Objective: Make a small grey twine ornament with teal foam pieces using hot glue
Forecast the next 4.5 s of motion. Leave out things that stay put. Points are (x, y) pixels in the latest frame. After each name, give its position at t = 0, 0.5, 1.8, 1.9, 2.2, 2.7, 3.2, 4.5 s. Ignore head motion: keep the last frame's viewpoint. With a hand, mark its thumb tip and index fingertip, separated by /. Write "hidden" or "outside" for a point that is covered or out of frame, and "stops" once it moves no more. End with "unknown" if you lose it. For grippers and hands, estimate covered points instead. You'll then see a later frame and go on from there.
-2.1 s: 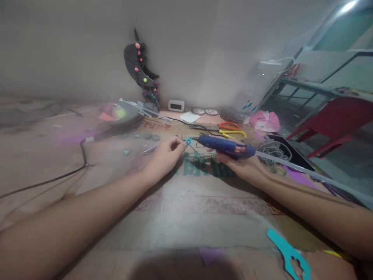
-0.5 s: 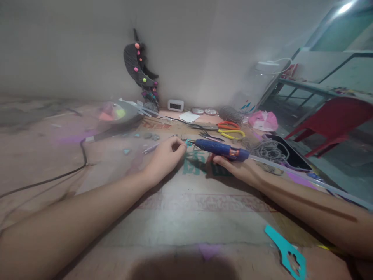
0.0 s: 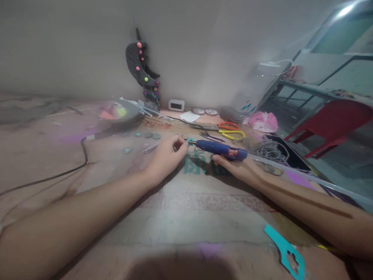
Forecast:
blue hot glue gun: (220, 149) (221, 149) (220, 149) (220, 149) (220, 149) (219, 150) (225, 147) (206, 110)
right hand: (210, 155)/(209, 152) (210, 153)/(208, 146) (210, 155)/(208, 153) (210, 154)/(208, 153) (209, 155)/(205, 151) (208, 156)/(203, 148) (215, 153)/(214, 156) (208, 120)/(211, 121)

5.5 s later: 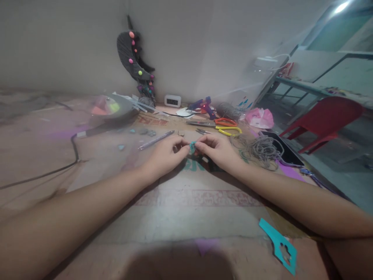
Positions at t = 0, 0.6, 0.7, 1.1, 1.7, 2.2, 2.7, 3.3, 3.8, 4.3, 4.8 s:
small black thread snips: (205, 132) (205, 132) (205, 132) (205, 132) (205, 132) (205, 132) (208, 131) (197, 141) (197, 143) (197, 141) (204, 137)
left hand: (190, 146)/(191, 150) (191, 147)/(189, 152) (191, 147)/(189, 152) (189, 146)/(189, 152) (188, 140)/(185, 149) (187, 142)/(184, 149) (186, 143)/(183, 149) (184, 144)/(183, 150) (185, 143)/(183, 150) (185, 140)/(182, 149) (189, 143)/(185, 150)
right hand: (193, 145)/(195, 149) (194, 146)/(195, 150) (194, 146)/(195, 151) (193, 146)/(195, 151) (195, 144)/(197, 149) (206, 134)/(205, 128) (212, 130)/(207, 127) (203, 141)/(200, 140) (202, 142)/(199, 142) (206, 140)/(202, 139) (195, 142)/(195, 144)

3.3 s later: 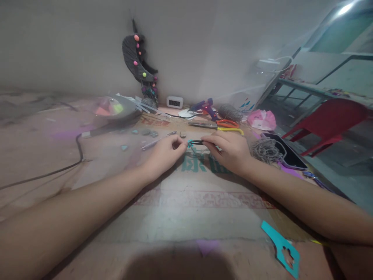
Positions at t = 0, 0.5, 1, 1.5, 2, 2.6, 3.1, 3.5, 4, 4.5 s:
small black thread snips: (200, 142) (200, 144) (200, 142) (206, 139) (206, 142) (211, 142) (208, 145) stops
left hand: (186, 145)/(185, 151) (187, 144)/(185, 151) (187, 142)/(184, 150) (191, 144)/(187, 151) (195, 145)/(192, 150) (192, 144)/(189, 150) (192, 145)/(189, 151) (193, 146)/(190, 153) (194, 149)/(192, 153) (193, 150)/(190, 155)
right hand: (205, 142)/(202, 141) (204, 144)/(201, 143) (208, 141)/(204, 141) (198, 143)/(197, 145) (196, 147)/(201, 151) (195, 151)/(204, 149) (198, 149)/(197, 145) (196, 149)/(198, 154) (196, 149)/(199, 154) (197, 149)/(197, 151)

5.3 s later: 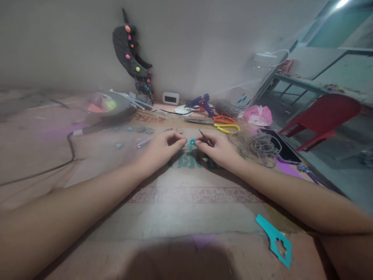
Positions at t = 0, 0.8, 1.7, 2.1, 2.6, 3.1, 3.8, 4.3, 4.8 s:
left hand: (186, 139)/(185, 145) (189, 150)/(189, 151) (185, 150)/(188, 151) (188, 150)/(186, 153) (184, 151)/(185, 153) (180, 142)/(181, 147) (189, 146)/(188, 148) (185, 150)/(185, 152) (169, 132)/(169, 134)

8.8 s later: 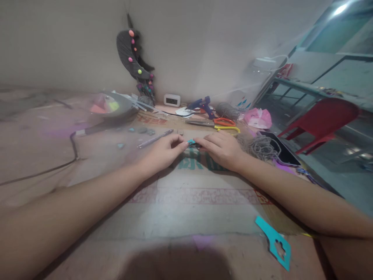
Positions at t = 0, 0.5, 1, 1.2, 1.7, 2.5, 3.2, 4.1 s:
small teal foam and twine ornament: (191, 143) (189, 141) (191, 143) (192, 144) (194, 143) (193, 145) (195, 143) (201, 135)
small black thread snips: (198, 145) (202, 137) (196, 137) stops
left hand: (189, 143)/(185, 150) (188, 140)/(183, 148) (189, 142)/(185, 149) (190, 143)/(186, 150) (192, 146)/(190, 151) (191, 147)/(190, 152) (185, 138)/(185, 141) (186, 139)/(187, 143)
right hand: (200, 149)/(194, 141) (205, 140)/(197, 130) (198, 139)/(196, 140) (193, 146)/(191, 147) (192, 147)/(194, 150) (195, 144)/(194, 147) (196, 142)/(196, 146) (202, 133)/(203, 138)

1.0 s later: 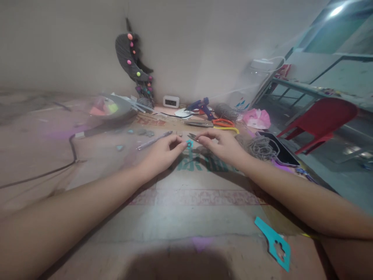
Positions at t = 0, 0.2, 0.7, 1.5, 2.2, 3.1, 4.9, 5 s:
small teal foam and twine ornament: (189, 144) (190, 145) (193, 145) (192, 146) (194, 144) (200, 137) (203, 131) (203, 132)
left hand: (188, 144)/(184, 150) (188, 145)/(185, 151) (190, 147)/(189, 152) (190, 148)/(188, 153) (184, 139)/(184, 142) (185, 140)/(186, 144) (190, 181)/(193, 157) (198, 210)/(205, 184)
right hand: (197, 140)/(195, 141) (192, 147)/(190, 148) (191, 149)/(193, 151) (193, 145)/(192, 148) (194, 143)/(195, 147) (201, 135)/(202, 139) (204, 127)/(206, 132) (203, 128)/(206, 132)

